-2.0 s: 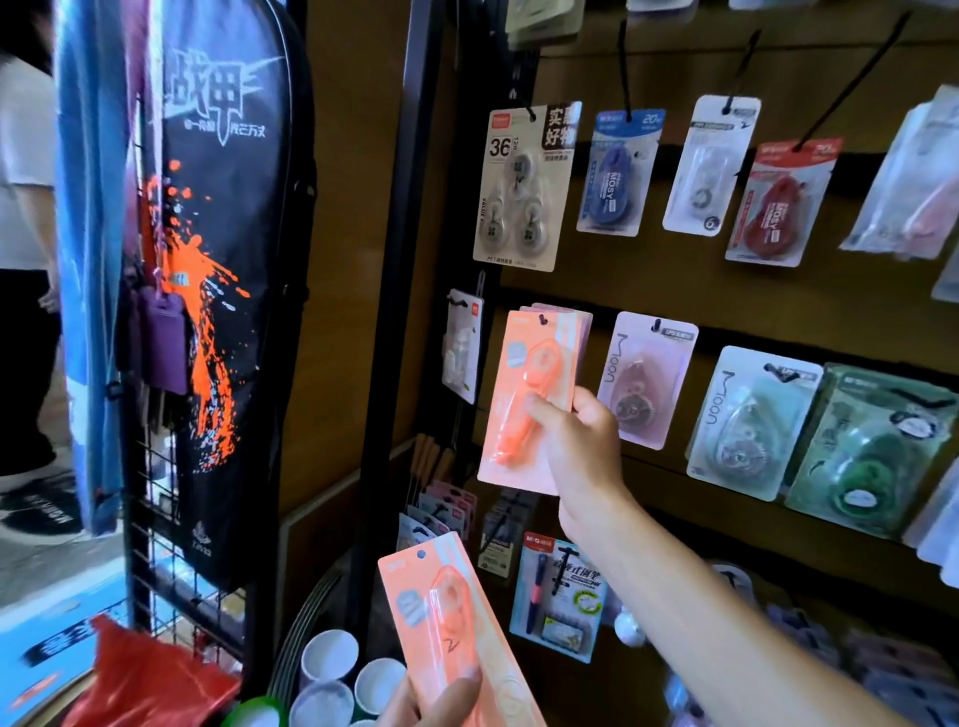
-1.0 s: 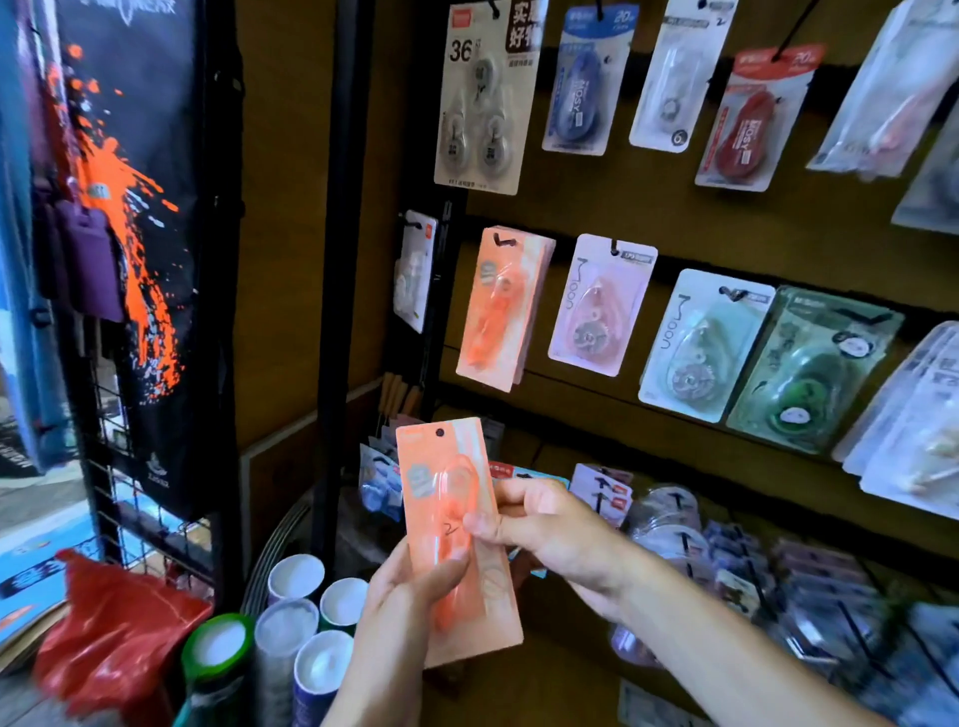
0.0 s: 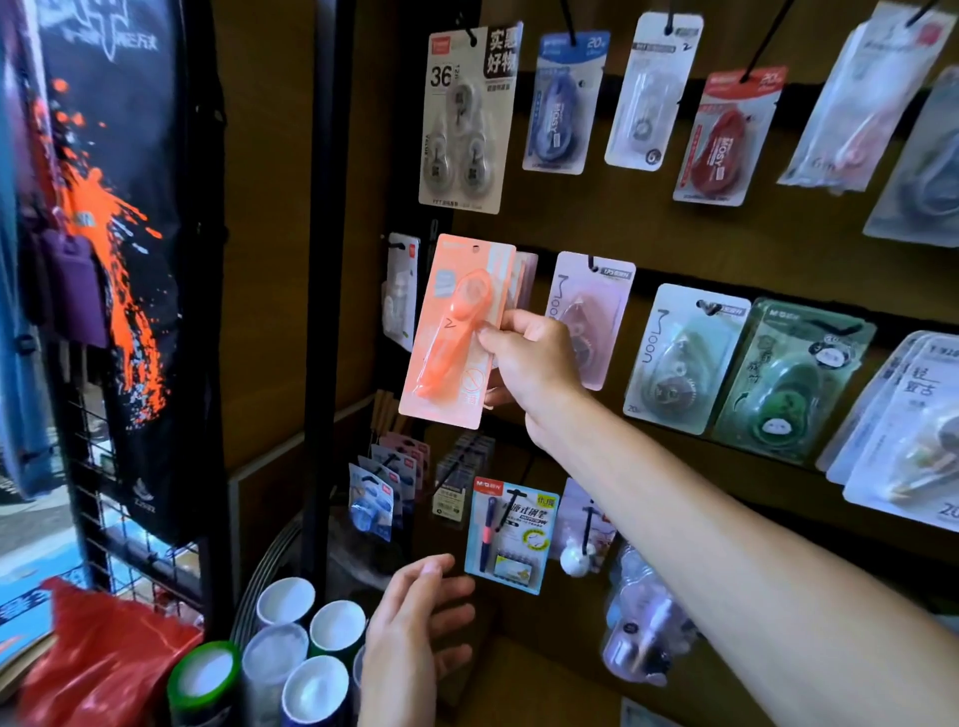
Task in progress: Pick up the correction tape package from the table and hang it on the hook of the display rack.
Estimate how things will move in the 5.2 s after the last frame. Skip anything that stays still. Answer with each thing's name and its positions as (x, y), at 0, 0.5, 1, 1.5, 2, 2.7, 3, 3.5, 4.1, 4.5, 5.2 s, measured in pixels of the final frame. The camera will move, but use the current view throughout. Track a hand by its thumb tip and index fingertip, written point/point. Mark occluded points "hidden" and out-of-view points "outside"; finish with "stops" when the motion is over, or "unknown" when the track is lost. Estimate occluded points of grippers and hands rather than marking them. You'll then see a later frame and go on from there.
orange correction tape package: (457, 330) (457, 327) (462, 338) (479, 328) (479, 328) (479, 328) (479, 328) (479, 328) (479, 328) hidden hidden
orange correction tape package: hidden hidden hidden outside outside outside outside outside (523, 505) (464, 352) (440, 337)
left hand: (428, 562)/(451, 559) (443, 566)/(466, 562) (445, 567)/(469, 566) (469, 594)/(486, 589) (590, 683)/(600, 673) outside outside outside/(527, 707) (523, 654)/(506, 568) (509, 669)/(499, 544) (522, 666)/(523, 563)
right hand: (485, 326)/(473, 329) (486, 326)/(473, 333) (492, 339)/(480, 349) (549, 507)/(540, 509) outside outside outside outside (531, 479)/(529, 459) (464, 332)/(473, 327) (454, 315)/(457, 315)

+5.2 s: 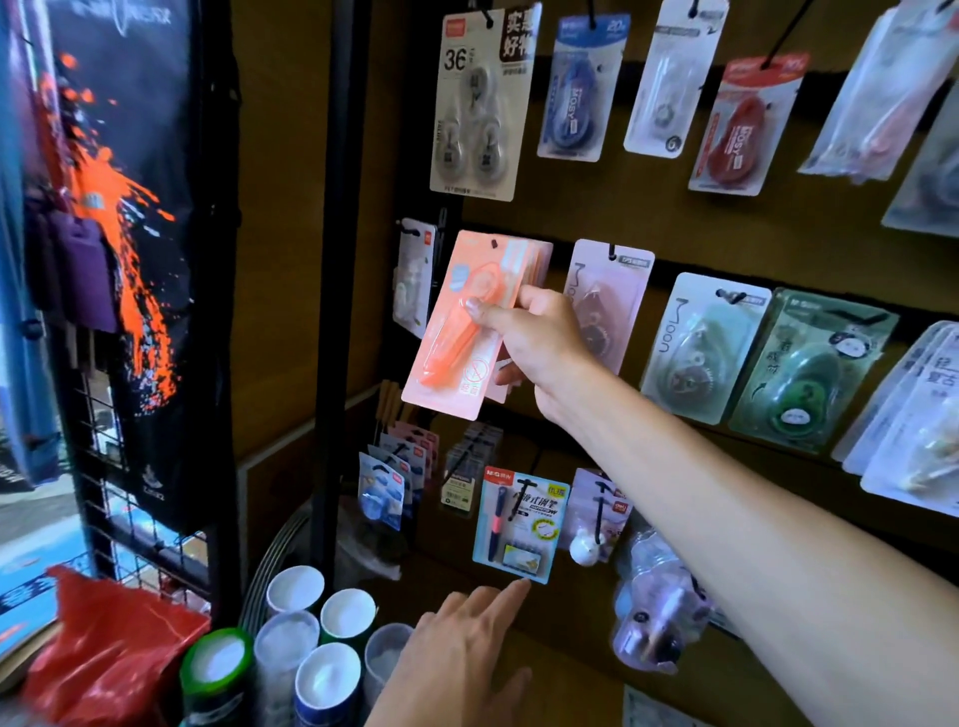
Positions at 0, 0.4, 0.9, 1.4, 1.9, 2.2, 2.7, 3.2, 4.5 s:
orange correction tape package: (463, 324) (484, 317) (498, 326) hidden hidden hidden hidden hidden hidden
left hand: (541, 654)/(540, 552) (527, 662)/(527, 559) (575, 716)/(554, 610) outside outside outside outside outside outside
right hand: (474, 303)/(476, 302) (472, 308)/(495, 319) (617, 699)/(612, 703) outside outside/(725, 720) outside outside outside outside

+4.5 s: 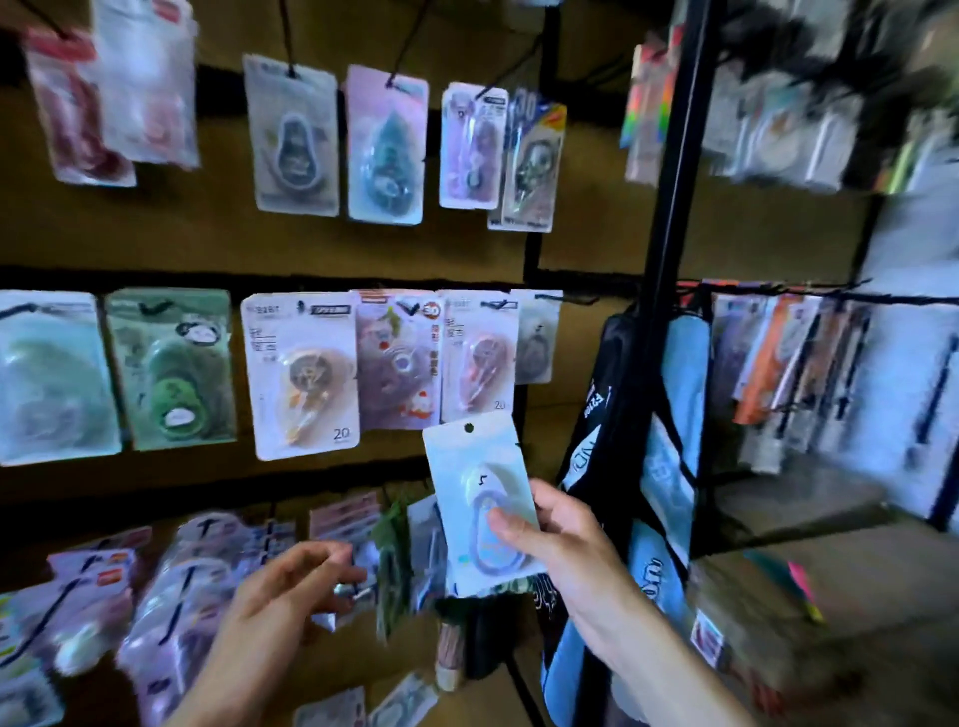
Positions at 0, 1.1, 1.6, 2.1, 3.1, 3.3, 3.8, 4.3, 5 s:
light blue correction tape package: (482, 505) (584, 355) (546, 340) stops
pale green correction tape package: (405, 703) (405, 703) (405, 703) (405, 703) outside outside outside outside outside
white Deli correction tape package: (330, 710) (330, 710) (330, 710) (330, 710) (330, 710) (320, 721) outside outside outside
left hand: (349, 548)/(359, 561) (418, 571)/(425, 567) (353, 640)/(363, 626) outside outside outside outside outside outside
right hand: (491, 521)/(487, 497) (592, 355)/(584, 359) (537, 479)/(535, 477) outside outside outside/(323, 708) outside outside outside

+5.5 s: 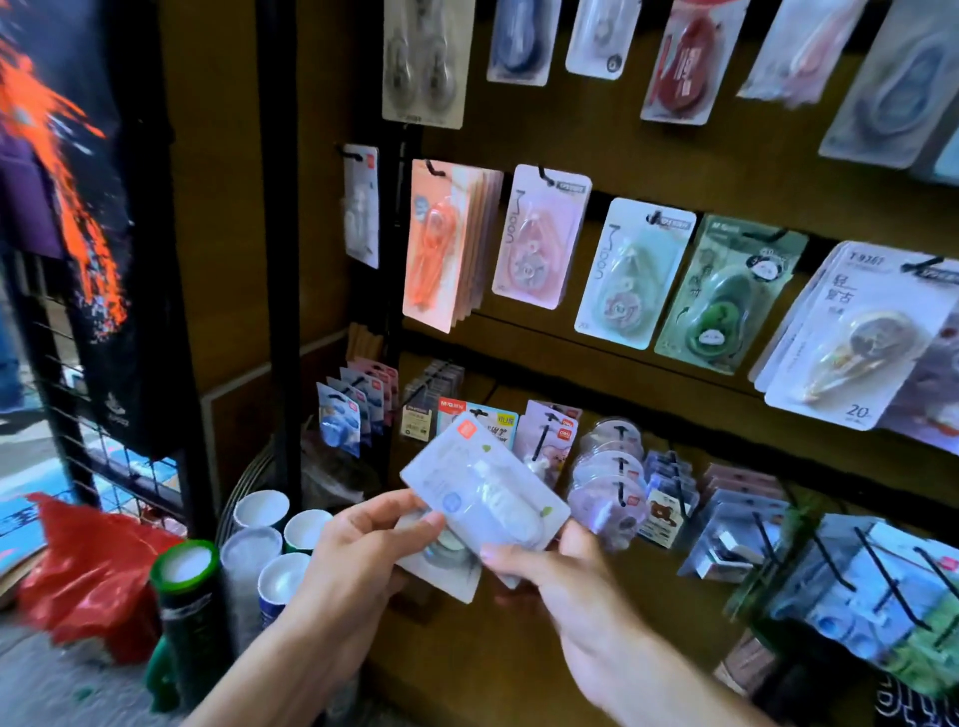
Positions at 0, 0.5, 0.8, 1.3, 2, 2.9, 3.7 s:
pale green correction tape package: (442, 558) (389, 525) (331, 461) (345, 429) (330, 413) outside outside
white Deli correction tape package: (485, 495) (422, 460) (369, 265) (331, 193) (355, 191) hidden hidden
left hand: (447, 524)/(457, 509) (387, 486)/(391, 468) (321, 466)/(317, 442) (339, 439)/(332, 417) (321, 423)/(317, 402) (786, 574)/(757, 510) outside
right hand: (480, 559)/(500, 510) (435, 503)/(440, 468) (366, 295)/(367, 287) (311, 211)/(324, 210) (341, 269)/(368, 279) outside outside

